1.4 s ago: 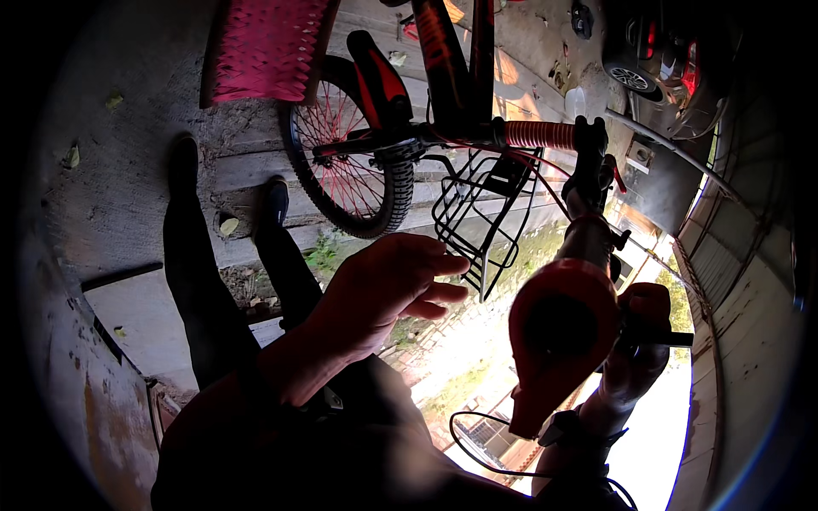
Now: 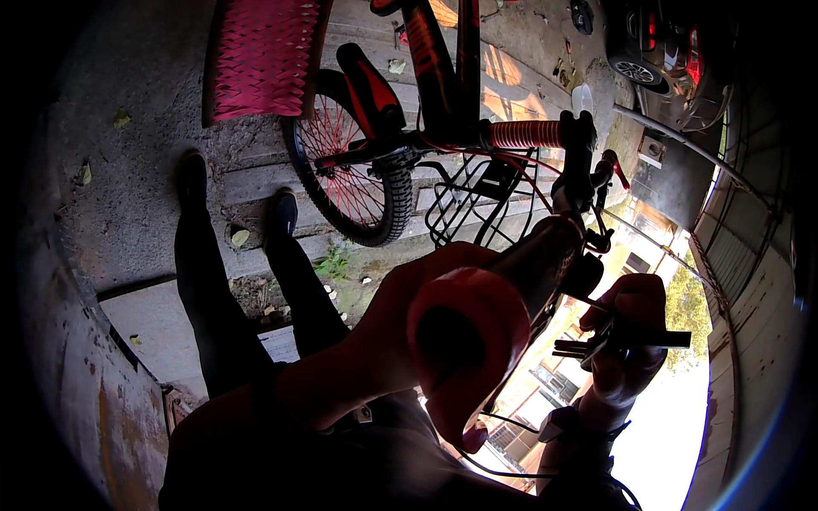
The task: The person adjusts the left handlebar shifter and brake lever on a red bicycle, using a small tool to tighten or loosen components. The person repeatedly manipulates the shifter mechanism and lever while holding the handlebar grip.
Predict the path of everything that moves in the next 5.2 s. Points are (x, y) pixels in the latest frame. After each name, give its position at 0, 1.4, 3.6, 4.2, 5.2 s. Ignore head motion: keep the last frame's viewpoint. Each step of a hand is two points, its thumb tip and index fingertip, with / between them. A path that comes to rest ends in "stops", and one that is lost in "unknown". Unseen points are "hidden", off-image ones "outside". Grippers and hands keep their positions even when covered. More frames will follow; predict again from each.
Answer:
left hand: (493, 355)/(502, 278) (498, 315)/(518, 276) (489, 289)/(509, 279) (499, 292)/(515, 288) (482, 303)/(497, 289)
right hand: (593, 370)/(612, 296) (581, 375)/(619, 302) (582, 352)/(602, 306) (579, 361)/(603, 310) (580, 366)/(604, 310)

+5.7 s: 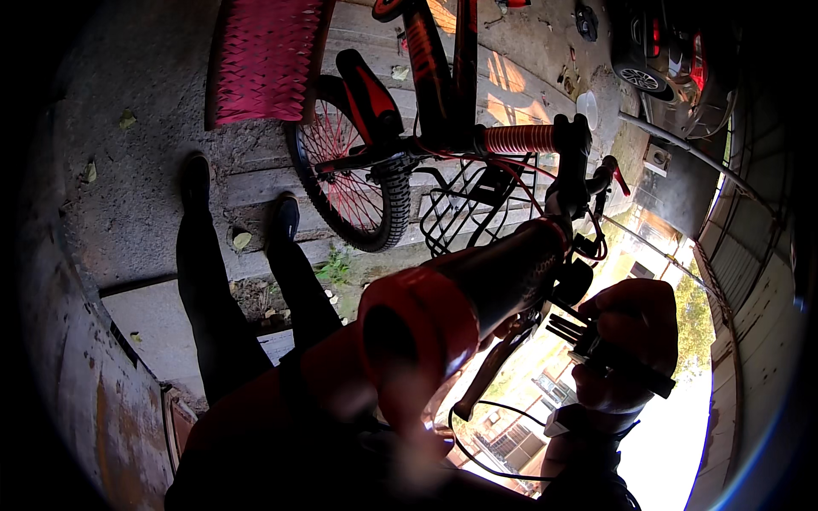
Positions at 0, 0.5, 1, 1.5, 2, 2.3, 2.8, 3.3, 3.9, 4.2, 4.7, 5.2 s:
left hand: (463, 331)/(471, 311) (457, 408)/(450, 364) (447, 394)/(456, 329) (442, 412)/(473, 315) (455, 310)/(483, 259) (452, 309)/(485, 257) (456, 300)/(490, 262) (460, 298)/(499, 270) (464, 294)/(497, 265) (481, 279)/(513, 260) (507, 256)/(534, 255) (505, 253)/(541, 255)

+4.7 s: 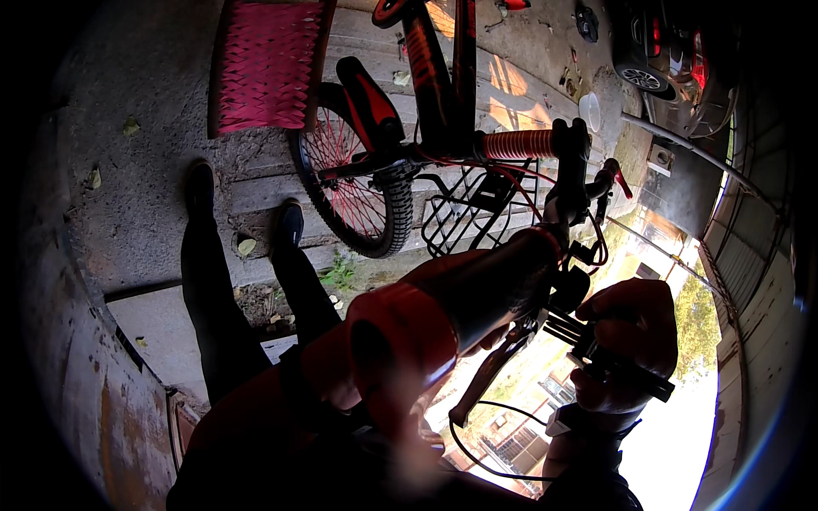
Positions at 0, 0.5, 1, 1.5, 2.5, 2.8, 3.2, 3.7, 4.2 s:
left hand: (507, 263)/(534, 261) (505, 261)/(541, 262) (459, 289)/(497, 270) (429, 343)/(485, 292) (467, 285)/(498, 258) (499, 288)/(521, 268) (489, 293)/(507, 277) (483, 303)/(489, 285) (504, 307)/(509, 272)
right hand: (561, 377)/(596, 329) (560, 377)/(594, 330) (559, 383)/(594, 335) (560, 383)/(596, 335) (558, 374)/(593, 326) (568, 383)/(590, 331) (567, 382)/(588, 331) (562, 364)/(606, 311) (594, 354)/(608, 310)

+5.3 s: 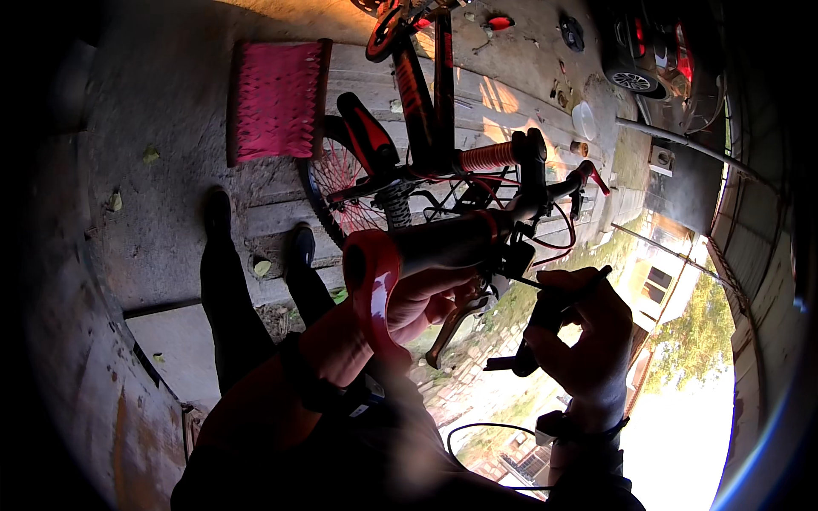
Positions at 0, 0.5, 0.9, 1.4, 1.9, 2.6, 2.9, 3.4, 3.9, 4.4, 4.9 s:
black folding hex key multi-tool: (543, 319) (541, 332) (562, 326) (544, 313) (520, 294) (508, 287) (547, 304) (551, 354) (498, 388) (490, 385) (494, 378)
red and black bicycle: (437, 164) (441, 160) (439, 158) (441, 160) (438, 158) (435, 161) (455, 168) (451, 158) (482, 167) stops
left hand: (478, 270)/(487, 241) (470, 276)/(481, 244) (464, 277)/(475, 246) (465, 278)/(474, 257) (473, 272)/(481, 256) (473, 276)/(474, 261) (473, 275)/(478, 264) (460, 277)/(473, 252) (441, 267)/(444, 255) (454, 268)/(461, 250) (438, 276)/(448, 268)
right hand: (525, 327)/(540, 288) (531, 320)/(538, 307) (568, 326)/(555, 304) (516, 295)/(513, 269) (517, 282)/(517, 273) (516, 264)/(522, 273) (539, 295)/(543, 282) (541, 358)/(552, 346) (485, 396)/(489, 380) (482, 392)/(485, 380) (479, 386)/(487, 376)

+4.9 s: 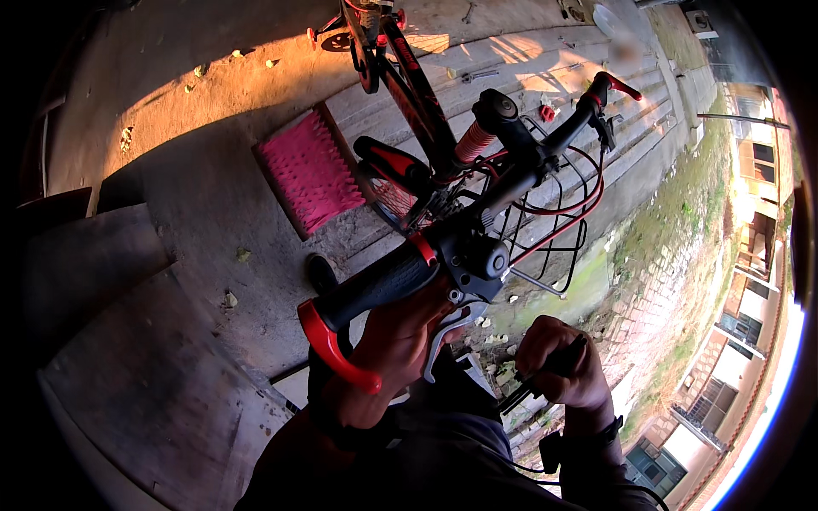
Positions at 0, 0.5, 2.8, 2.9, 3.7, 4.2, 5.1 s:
black folding hex key multi-tool: (550, 370) (553, 361) (493, 297) (493, 298) (495, 297) (511, 289) (531, 287)
red and black bicycle: (450, 164) (460, 161) (409, 182) (410, 182) (407, 185) (399, 197) (398, 197)
left hand: (448, 289)/(459, 276) (437, 287)/(449, 272) (452, 307)/(475, 267) (453, 308)/(475, 267) (453, 309)/(475, 267) (455, 305)/(481, 263) (468, 306)/(486, 265)
right hand: (534, 382)/(540, 370) (537, 377)/(543, 363) (517, 287)/(502, 280) (515, 286)/(500, 279) (512, 280)/(496, 276) (520, 274)/(495, 267) (510, 275)/(495, 268)

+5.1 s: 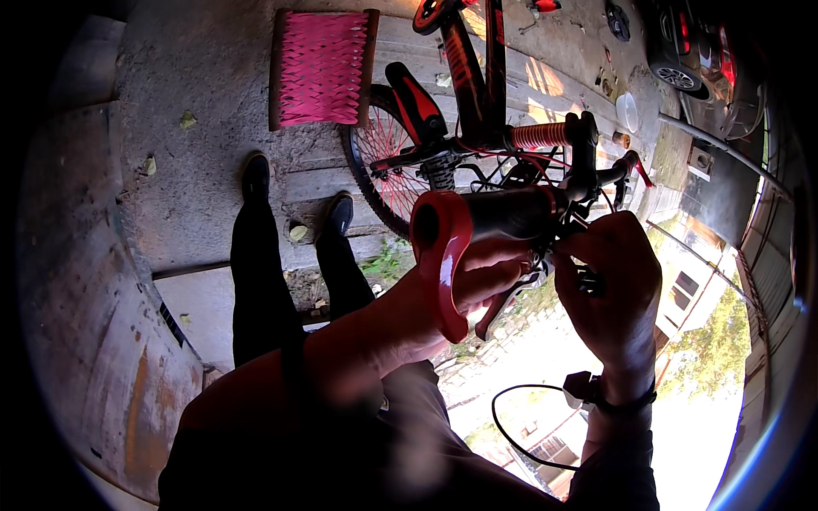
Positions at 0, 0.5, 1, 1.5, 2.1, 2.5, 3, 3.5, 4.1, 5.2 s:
black folding hex key multi-tool: (588, 278) (588, 280) (585, 280) (585, 278) (584, 280) (583, 280) (634, 286) (603, 274) (601, 274) (567, 301)
left hand: (511, 273)/(530, 243) (506, 277)/(528, 243) (506, 273)/(527, 241) (507, 274)/(527, 242) (507, 274)/(527, 243) (505, 275)/(525, 245) (510, 275)/(521, 225) (506, 266)/(525, 237) (512, 275)/(519, 229) (518, 273)/(526, 232)
right hand: (564, 261)/(569, 250) (562, 260)/(568, 249) (562, 258)/(566, 248) (563, 258)/(565, 244) (562, 259)/(565, 246) (562, 259)/(563, 244) (617, 292)/(628, 252) (584, 281)/(591, 250) (588, 294)/(592, 243) (583, 304)/(588, 228)

